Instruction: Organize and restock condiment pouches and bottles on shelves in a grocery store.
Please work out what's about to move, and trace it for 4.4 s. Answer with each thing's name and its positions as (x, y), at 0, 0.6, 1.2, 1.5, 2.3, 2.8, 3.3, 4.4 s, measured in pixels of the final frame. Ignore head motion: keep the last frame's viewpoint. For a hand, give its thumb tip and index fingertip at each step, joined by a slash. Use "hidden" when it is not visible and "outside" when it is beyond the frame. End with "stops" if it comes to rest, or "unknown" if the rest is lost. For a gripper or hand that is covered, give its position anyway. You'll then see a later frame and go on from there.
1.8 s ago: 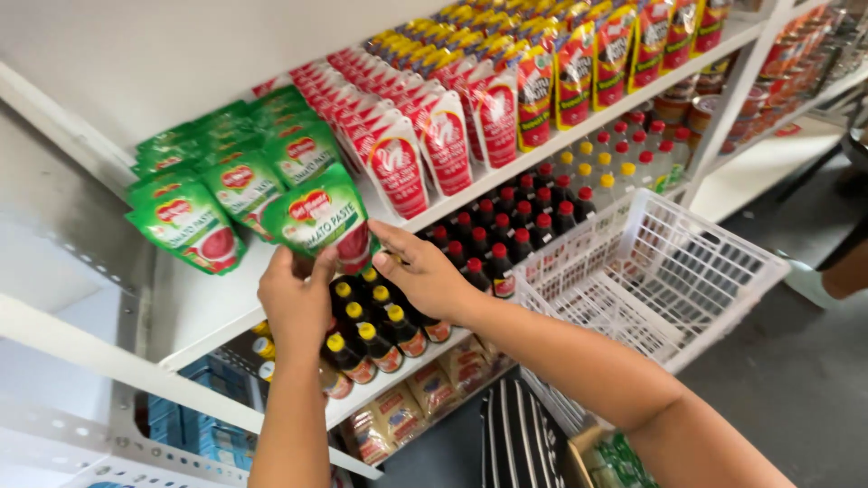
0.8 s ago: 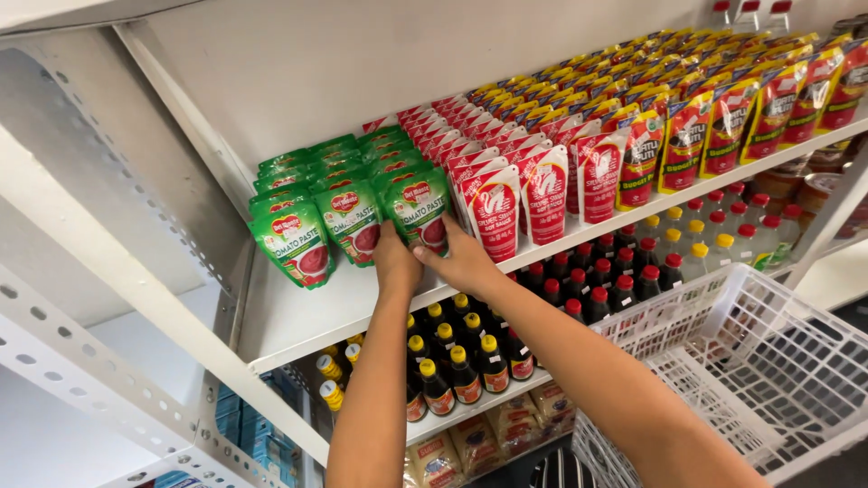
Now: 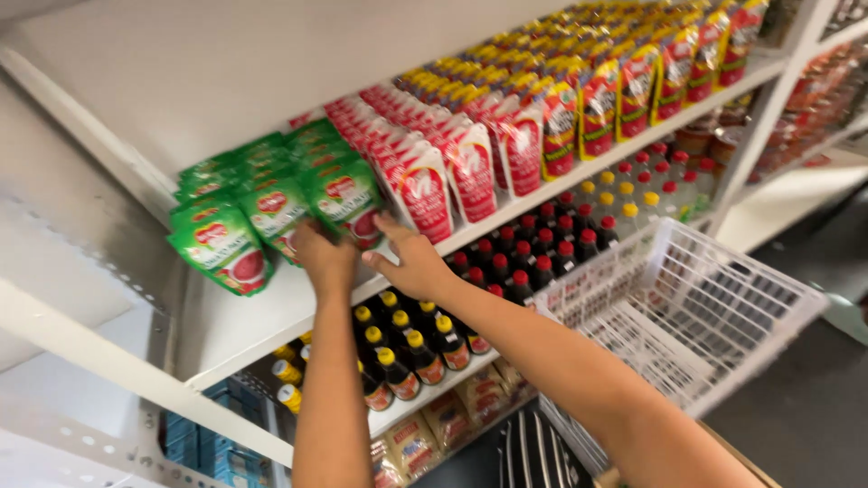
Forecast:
left hand: (341, 233)/(318, 218) (586, 381)/(582, 367) (670, 476)/(673, 460) outside/(646, 483) (620, 453)/(616, 439) (655, 487)/(648, 475) outside (622, 464)/(622, 451)
right hand: (368, 258)/(387, 216) (659, 391)/(649, 388) (687, 443)/(686, 438) (670, 445)/(671, 449) (641, 478)/(638, 478) (646, 469)/(652, 467) (669, 487)/outside (688, 474)/(688, 459)

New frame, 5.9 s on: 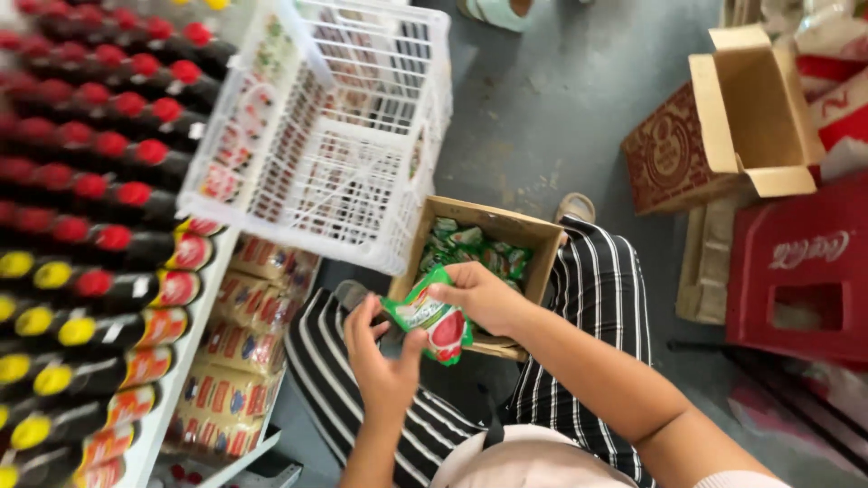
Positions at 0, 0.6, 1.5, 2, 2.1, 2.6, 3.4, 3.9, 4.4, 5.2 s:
green tomato paste pouch: (433, 320) (401, 372) (380, 347) (378, 353) (374, 350) (358, 334) (362, 256) (356, 262) (356, 301) (363, 341)
left hand: (424, 328)/(382, 297) (370, 354)/(363, 347) (353, 319)/(358, 322) (343, 317)/(346, 325) (343, 317)/(346, 323) (321, 306)/(324, 308) (332, 321)/(311, 308) (357, 334)/(305, 316) (307, 324)/(289, 301) (331, 313)/(330, 314)
right hand: (432, 289)/(422, 297) (391, 340)/(380, 346) (366, 336)/(370, 336) (360, 338)/(366, 322) (357, 333)/(353, 313) (369, 292)/(358, 311) (393, 228)/(359, 238) (393, 226)/(359, 237) (361, 274)/(351, 280) (347, 328)/(342, 323)

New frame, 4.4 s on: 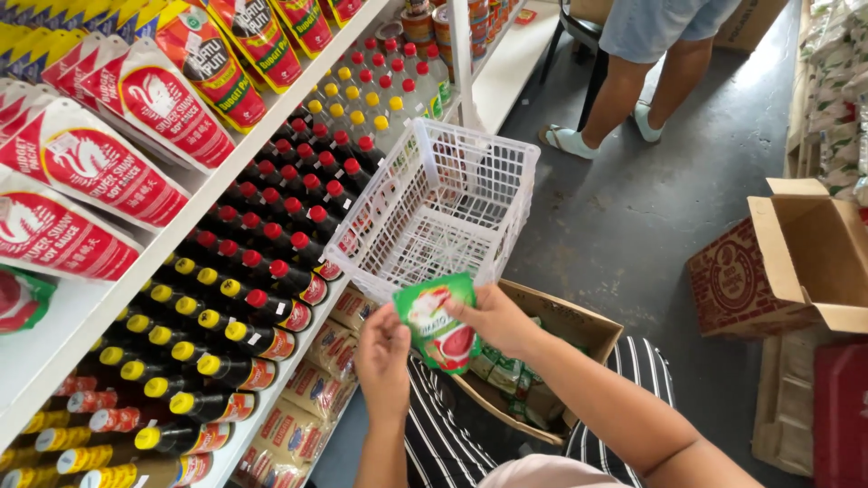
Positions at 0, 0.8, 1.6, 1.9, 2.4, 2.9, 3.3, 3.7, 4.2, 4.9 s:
green tomato paste pouch: (441, 323) (444, 353) (441, 355) (441, 347) (440, 346) (439, 353) (435, 346) (427, 338) stops
left hand: (403, 331)/(393, 311) (424, 325)/(422, 327) (429, 328)/(427, 329) (432, 326)/(429, 325) (425, 323)/(430, 325) (424, 322)/(426, 332) (426, 321)/(424, 328) (416, 311)/(416, 317) (414, 307)/(414, 310) (409, 305)/(413, 312)
right hand: (450, 301)/(440, 306) (435, 338)/(429, 336) (440, 333)/(433, 332) (443, 315)/(437, 325) (436, 324)/(433, 325) (434, 327)/(438, 332) (434, 314)/(429, 324) (428, 326)/(424, 330) (424, 325)/(428, 335) (412, 325)/(416, 331)

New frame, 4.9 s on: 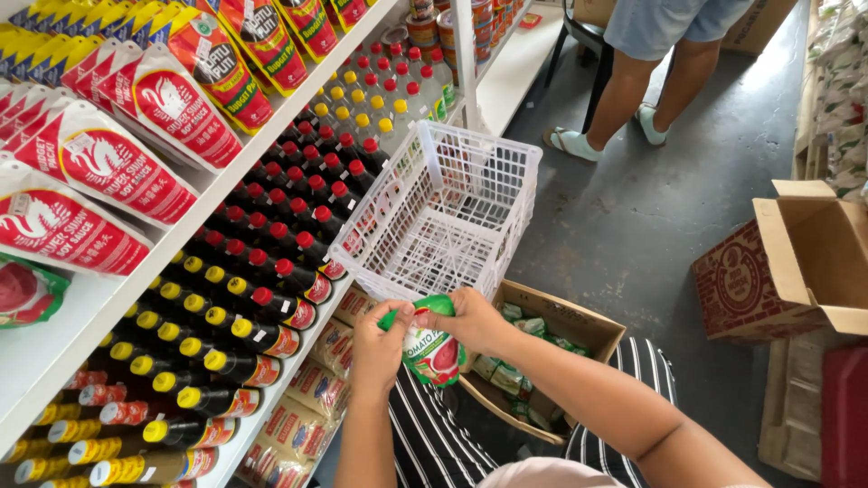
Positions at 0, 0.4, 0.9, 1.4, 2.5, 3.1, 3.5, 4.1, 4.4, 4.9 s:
green tomato paste pouch: (429, 340) (423, 340) (427, 336) (432, 287) (401, 353) (365, 352) (278, 390) outside outside outside
left hand: (413, 304)/(417, 311) (408, 307)/(413, 311) (412, 310)/(413, 310) (421, 339)/(409, 335) (380, 329)/(380, 329) (373, 369)/(354, 344) (295, 408)/(278, 391) outside outside outside
right hand: (415, 323)/(419, 329) (423, 340)/(415, 330) (424, 323)/(418, 316) (440, 270)/(435, 268) (400, 321)/(405, 340) (367, 322)/(361, 333) (273, 358)/(269, 364) outside outside outside

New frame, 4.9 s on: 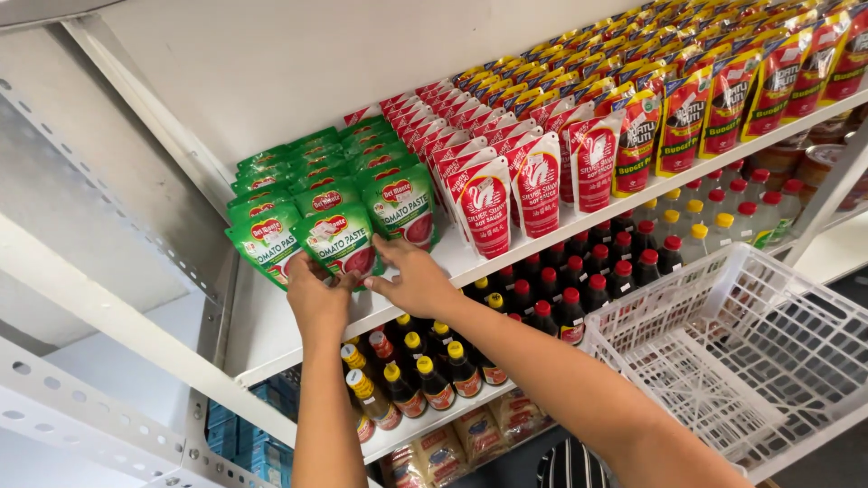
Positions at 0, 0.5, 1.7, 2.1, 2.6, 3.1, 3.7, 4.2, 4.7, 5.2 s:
green tomato paste pouch: (340, 245) (342, 241) (351, 222) hidden hidden hidden hidden hidden hidden hidden
left hand: (357, 272)/(319, 254) (358, 275)/(309, 250) (360, 264)/(335, 259) (703, 462)/(699, 456) outside outside outside outside outside outside
right hand: (367, 284)/(376, 234) (364, 283)/(371, 244) (610, 366)/(601, 331) outside/(761, 457) outside outside outside outside outside outside

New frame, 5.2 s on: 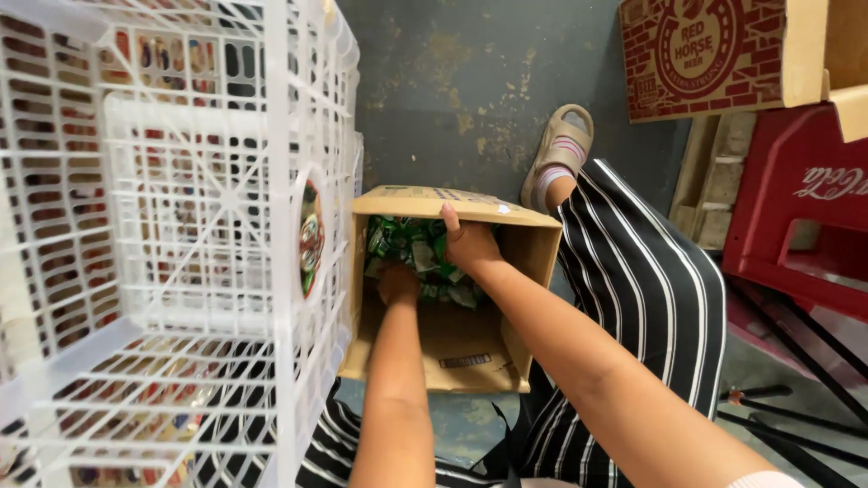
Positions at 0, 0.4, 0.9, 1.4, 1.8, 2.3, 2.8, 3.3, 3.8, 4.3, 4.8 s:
open brown cardboard box with blue print: (450, 289) (453, 286) (453, 283) (447, 278) (449, 275) (446, 275) (439, 271) (439, 270) (439, 285) (432, 261) (432, 261)
left hand: (405, 270)/(401, 268) (401, 261)/(396, 236) (403, 257)/(379, 248) (415, 260)/(393, 251) (414, 271)/(403, 255) (439, 273)/(407, 249) (472, 225)/(475, 215) (434, 215)/(457, 190) (452, 283)/(454, 270) (409, 258)/(395, 242) (417, 279)/(414, 266)
right hand: (447, 227)/(440, 199) (445, 217)/(448, 203) (446, 213)/(446, 204) (442, 209)/(443, 196) (444, 206)/(444, 194) (441, 201)/(445, 187) (435, 203)/(436, 192) (439, 209)/(440, 197) (437, 214)/(439, 202) (443, 232)/(424, 196) (448, 278)/(446, 273)

